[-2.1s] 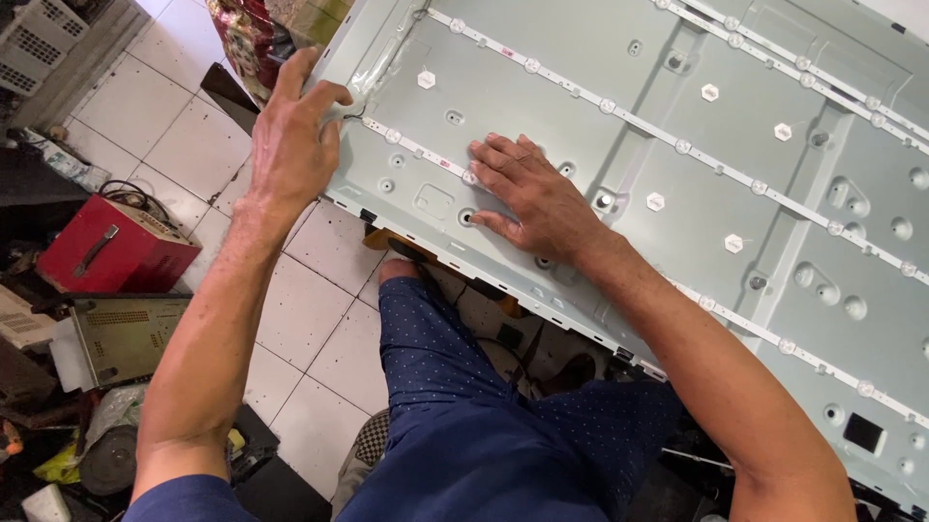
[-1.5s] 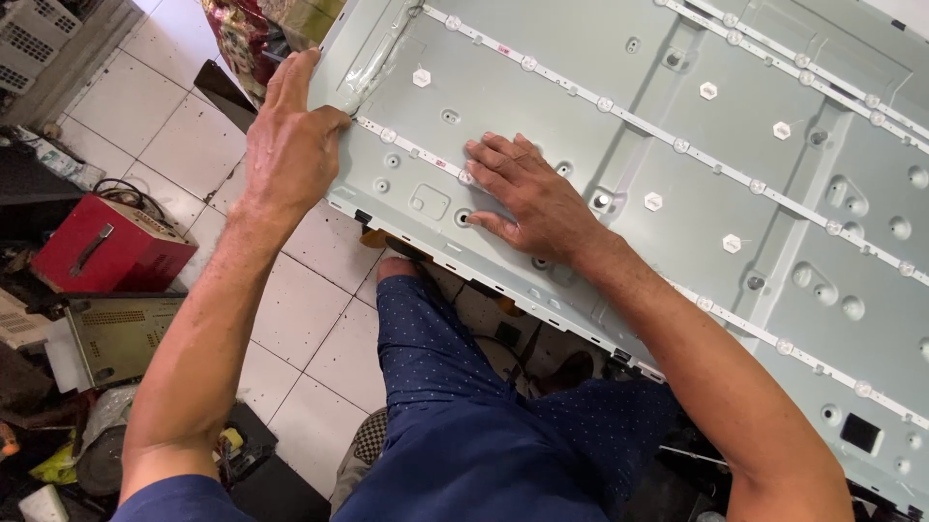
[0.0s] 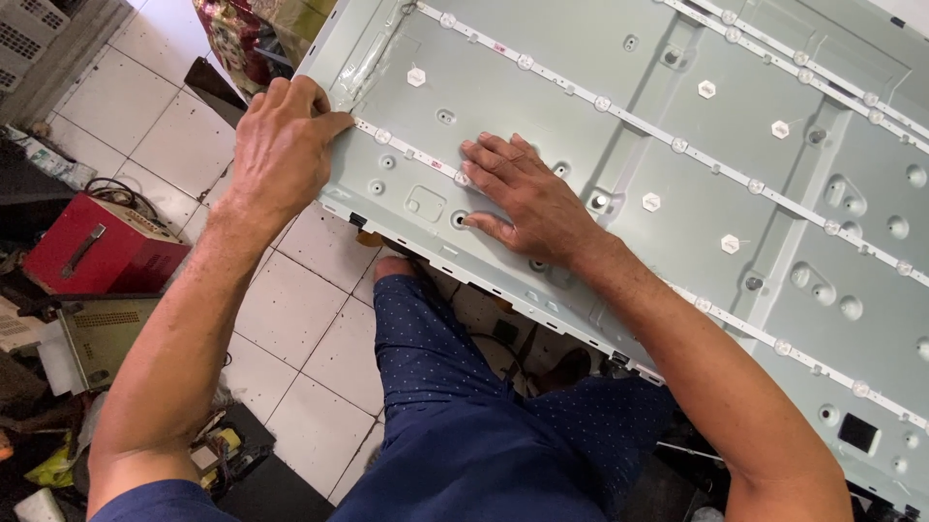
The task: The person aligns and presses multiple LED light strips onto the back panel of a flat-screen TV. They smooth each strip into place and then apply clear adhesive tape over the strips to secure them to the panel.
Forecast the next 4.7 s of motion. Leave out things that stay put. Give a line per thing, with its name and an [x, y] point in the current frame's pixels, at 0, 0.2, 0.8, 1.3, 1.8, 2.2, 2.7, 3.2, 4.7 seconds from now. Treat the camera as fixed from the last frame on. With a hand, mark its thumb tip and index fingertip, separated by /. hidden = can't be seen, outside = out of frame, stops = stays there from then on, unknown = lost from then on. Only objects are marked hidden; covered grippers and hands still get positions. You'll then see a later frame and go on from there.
left hand: [332, 129]/[352, 117] [330, 131]/[350, 117] [321, 116]/[314, 83] [329, 130]/[302, 116] [308, 113]/[294, 119] [323, 134]/[306, 129] [348, 154]/[322, 121] [327, 117]/[321, 123] [346, 130]/[350, 116]
right hand: [466, 222]/[461, 166] [466, 222]/[461, 166] [467, 222]/[461, 165] [358, 179]/[346, 135] [355, 179]/[344, 143] [355, 179]/[342, 141] [361, 175]/[353, 147] [352, 189]/[345, 140] [457, 233]/[444, 186]

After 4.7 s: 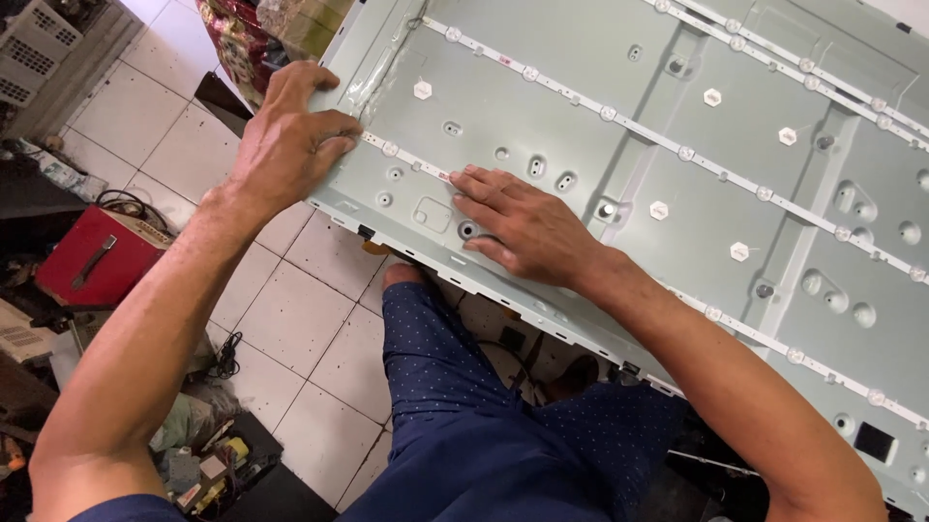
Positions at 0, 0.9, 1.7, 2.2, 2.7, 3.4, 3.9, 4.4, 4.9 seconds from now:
left hand: [354, 144]/[359, 130] [350, 141]/[364, 119] [352, 143]/[367, 128] [353, 159]/[354, 135] [350, 155]/[356, 135] [337, 159]/[334, 153] [361, 132]/[317, 53] [381, 96]/[326, 18] [365, 149]/[369, 136]
right hand: [465, 244]/[452, 197] [484, 264]/[465, 208] [643, 415]/[658, 345] [657, 394]/[676, 359] [657, 383]/[668, 357] [663, 385]/[670, 360] stops

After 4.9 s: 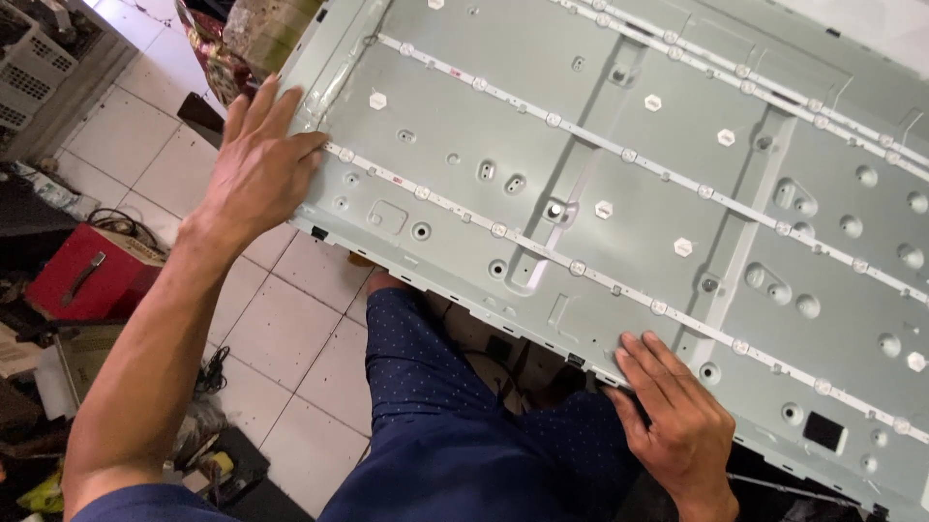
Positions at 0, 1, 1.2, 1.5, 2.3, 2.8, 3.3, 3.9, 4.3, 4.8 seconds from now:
left hand: [321, 154]/[326, 141] [436, 241]/[413, 194] [442, 240]/[418, 192] [444, 235]/[413, 180] [493, 302]/[487, 208] [475, 318]/[496, 211] [467, 314]/[498, 210] [540, 176]/[544, 94] [595, 79]/[578, 22] [591, 44]/outside
right hand: [609, 378]/[614, 348] [609, 379]/[617, 350] [603, 386]/[623, 344] [527, 368]/[569, 266] [501, 340]/[535, 237] [646, 410]/[712, 318] [781, 470]/[902, 397] [782, 274]/[836, 217] [767, 118]/[787, 79] [763, 113]/[779, 82]

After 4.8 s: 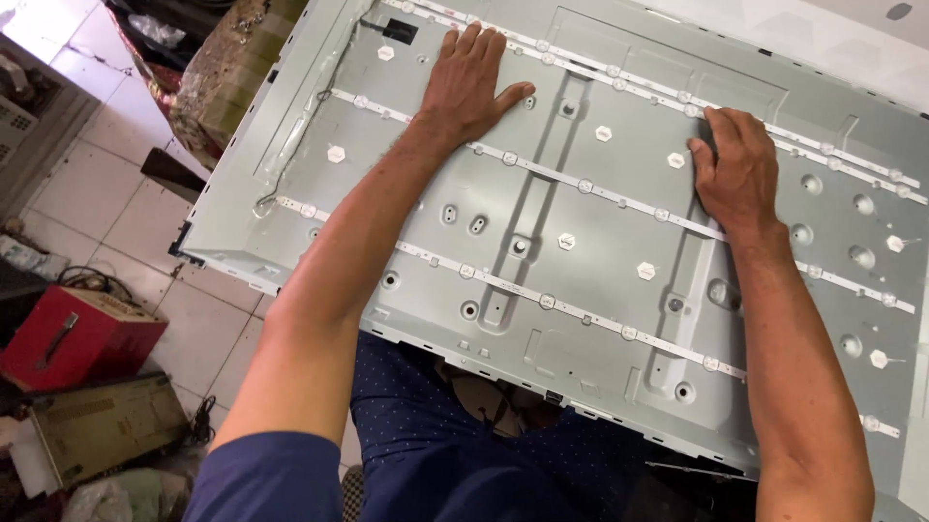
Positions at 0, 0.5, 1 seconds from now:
left hand: [527, 89]/[496, 50] [529, 91]/[504, 27] [535, 102]/[503, 44]
right hand: [694, 142]/[704, 113] [691, 146]/[718, 105] [785, 225]/[832, 157]

